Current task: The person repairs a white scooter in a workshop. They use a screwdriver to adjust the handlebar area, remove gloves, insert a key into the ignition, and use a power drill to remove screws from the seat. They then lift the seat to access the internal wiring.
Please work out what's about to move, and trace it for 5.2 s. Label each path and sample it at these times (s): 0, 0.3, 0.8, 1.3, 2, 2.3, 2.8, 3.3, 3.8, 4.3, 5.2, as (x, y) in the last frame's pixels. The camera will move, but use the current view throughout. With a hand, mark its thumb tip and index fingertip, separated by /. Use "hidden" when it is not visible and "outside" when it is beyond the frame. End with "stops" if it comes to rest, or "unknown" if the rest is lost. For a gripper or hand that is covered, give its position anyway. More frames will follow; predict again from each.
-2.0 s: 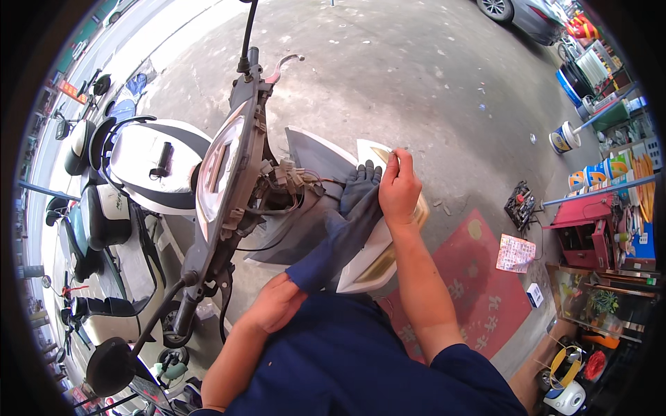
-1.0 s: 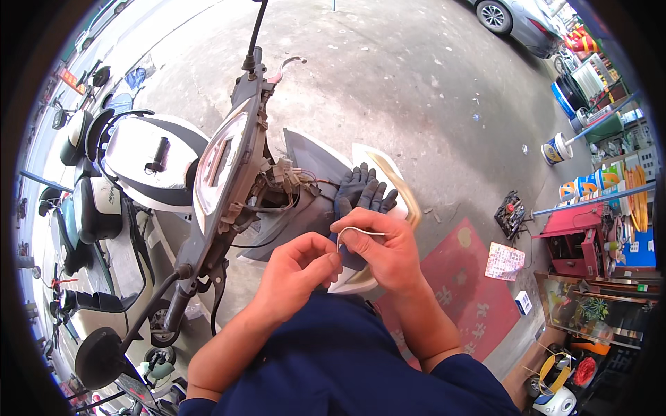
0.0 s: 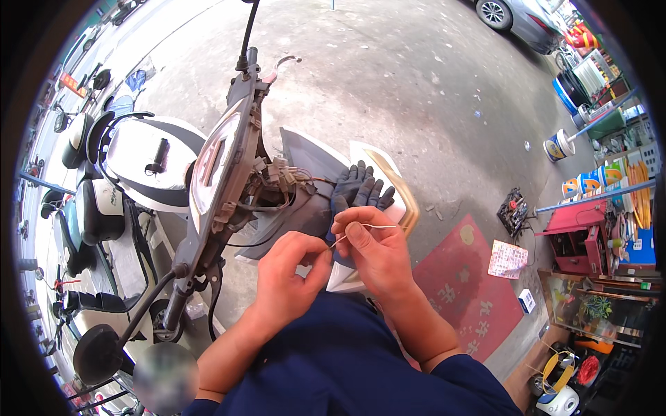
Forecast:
short thin white wire: (362, 226) (350, 224) (319, 210) (318, 216) (337, 238) (328, 193) (284, 168) (295, 170) (287, 172) (326, 195) (292, 175)
left hand: (325, 252)/(321, 251) (318, 252)/(314, 249) (282, 292)/(278, 290) (256, 212)/(263, 207) (267, 213)/(274, 209) (244, 248)/(250, 244) (245, 314)/(245, 313) (288, 202)/(282, 180) (279, 188)/(269, 176) (279, 181)/(281, 160) (276, 180)/(277, 166)
right hand: (347, 226)/(342, 224) (341, 225)/(341, 227) (322, 203)/(318, 207) (316, 212)/(317, 214) (331, 243)/(331, 243) (323, 213)/(323, 210) (279, 172)/(286, 169) (292, 172)/(291, 184) (289, 186)/(286, 172) (316, 201)/(310, 200) (290, 183)/(290, 187)

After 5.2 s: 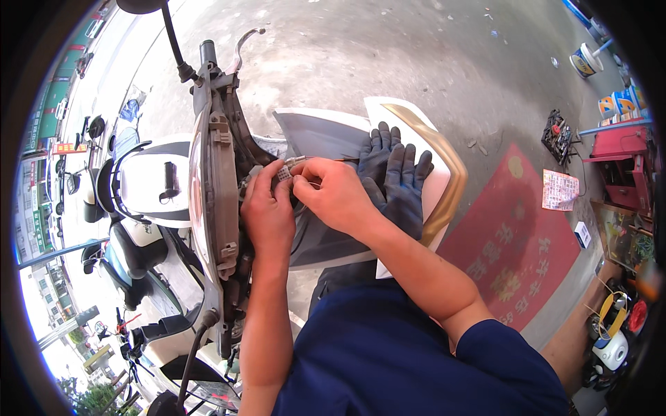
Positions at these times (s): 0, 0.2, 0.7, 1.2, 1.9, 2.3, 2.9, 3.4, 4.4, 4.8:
short thin white wire: (299, 170) (297, 169) (296, 170) (298, 170) (314, 197) (309, 193) (303, 173) stops
left hand: (284, 180)/(280, 163) (285, 179)/(279, 162) (285, 179)/(280, 163) (287, 181)/(281, 163) (301, 204)/(302, 198) (297, 203)/(292, 193) (281, 179)/(275, 160) stops
right hand: (299, 181)/(303, 184) (298, 181)/(301, 180) (298, 181)/(304, 180) (301, 180)/(304, 179) (317, 200)/(319, 197) (321, 190)/(320, 201) (296, 173)/(298, 180) (297, 174)/(298, 179) (294, 173)/(298, 173) (295, 174)/(299, 170)

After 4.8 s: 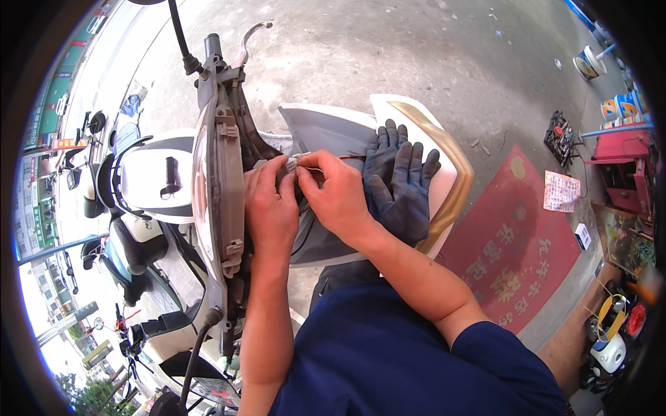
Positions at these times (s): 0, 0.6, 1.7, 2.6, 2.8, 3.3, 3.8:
short thin white wire: (305, 167) (301, 165) (309, 157) (306, 155) (307, 155) (310, 154) (314, 156)
right hand: (302, 170)/(306, 166) (300, 174)/(304, 163) (311, 163)/(310, 158) (310, 158)/(312, 154) (311, 158)/(313, 154) (314, 155)/(317, 151) (323, 151)/(327, 146)

